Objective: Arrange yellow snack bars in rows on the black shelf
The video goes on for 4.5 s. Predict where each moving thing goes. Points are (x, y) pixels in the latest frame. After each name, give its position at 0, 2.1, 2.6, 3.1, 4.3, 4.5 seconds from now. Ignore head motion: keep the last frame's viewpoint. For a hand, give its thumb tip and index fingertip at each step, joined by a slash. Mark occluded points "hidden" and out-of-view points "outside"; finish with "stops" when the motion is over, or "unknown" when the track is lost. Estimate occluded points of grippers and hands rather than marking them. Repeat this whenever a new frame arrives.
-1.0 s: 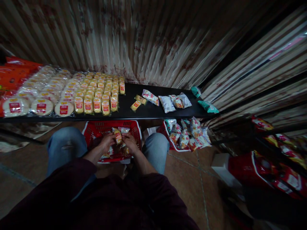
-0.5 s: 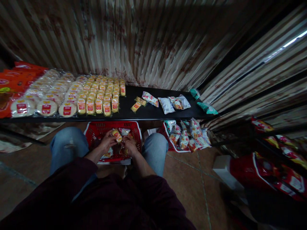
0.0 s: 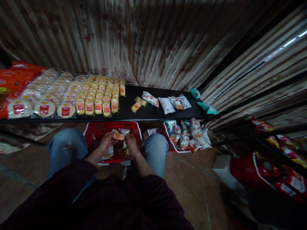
yellow snack bar with red label: (118, 136) (119, 135) (117, 137) (119, 135) (126, 133) (128, 134)
left hand: (114, 135)/(114, 133) (115, 138)/(120, 138) (114, 138)/(118, 137) (116, 137)/(117, 137) (123, 141)/(123, 139) (125, 140)/(125, 140)

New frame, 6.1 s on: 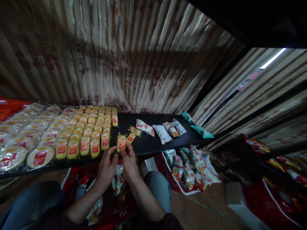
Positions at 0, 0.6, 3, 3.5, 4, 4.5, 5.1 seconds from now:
yellow snack bar with red label: (122, 143) (122, 128) (116, 122) stops
left hand: (116, 154)/(117, 147) (119, 137)/(121, 130) unknown
right hand: (121, 148)/(123, 142) (120, 132)/(121, 127) (118, 126)/(116, 122) (119, 126)/(118, 122) (118, 126)/(117, 121) (117, 126)/(117, 122) (117, 124)/(118, 123)

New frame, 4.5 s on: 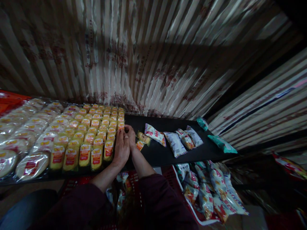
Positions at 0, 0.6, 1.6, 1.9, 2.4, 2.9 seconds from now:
left hand: (126, 137)/(123, 130) (124, 133)/(123, 128) (125, 137)/(124, 130) (126, 139)/(126, 133) (128, 158)/(129, 149) (121, 213)/(124, 201)
right hand: (122, 131)/(123, 126) (123, 128)/(124, 127) (124, 130)/(125, 127) (126, 133)/(125, 129) (129, 148)/(123, 143) (122, 197)/(116, 190)

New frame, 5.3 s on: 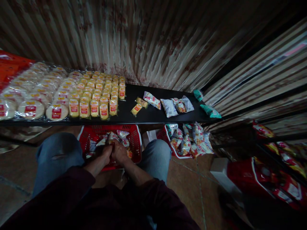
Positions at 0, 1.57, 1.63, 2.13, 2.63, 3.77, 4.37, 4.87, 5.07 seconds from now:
right hand: (113, 151)/(113, 141) (126, 136)/(126, 133) (125, 137)/(125, 133) (123, 138)/(124, 136) (122, 140)/(123, 138) stops

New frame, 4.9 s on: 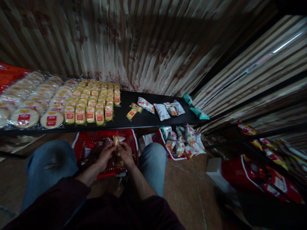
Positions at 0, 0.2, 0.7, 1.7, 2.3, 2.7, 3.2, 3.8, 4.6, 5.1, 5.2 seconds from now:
yellow snack bar with red label: (116, 142) (116, 141) (118, 140) (122, 138) (123, 130) (125, 117) (123, 104) (120, 102) stops
right hand: (119, 146)/(118, 143) (118, 145)/(118, 143) (118, 144)/(118, 143) (125, 141)/(121, 139) (124, 134)/(123, 130) (126, 120)/(126, 115) (125, 109)/(125, 103) (122, 106)/(121, 102) (122, 104)/(120, 103) (122, 104)/(119, 100) (121, 104)/(120, 100)

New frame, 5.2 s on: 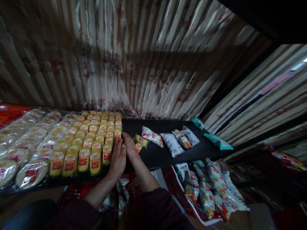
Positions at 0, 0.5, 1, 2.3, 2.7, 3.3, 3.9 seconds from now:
left hand: (123, 145)/(123, 139) (123, 146)/(123, 140) (128, 155)/(130, 149) outside/(120, 222) (120, 222)/(120, 208) (115, 206)/(114, 200) (110, 207)/(108, 199)
right hand: (122, 140)/(120, 133) (123, 141)/(121, 133) (129, 150)/(124, 141) (122, 228)/(122, 225) (119, 227)/(118, 219) (114, 210)/(116, 193) (118, 205)/(115, 204)

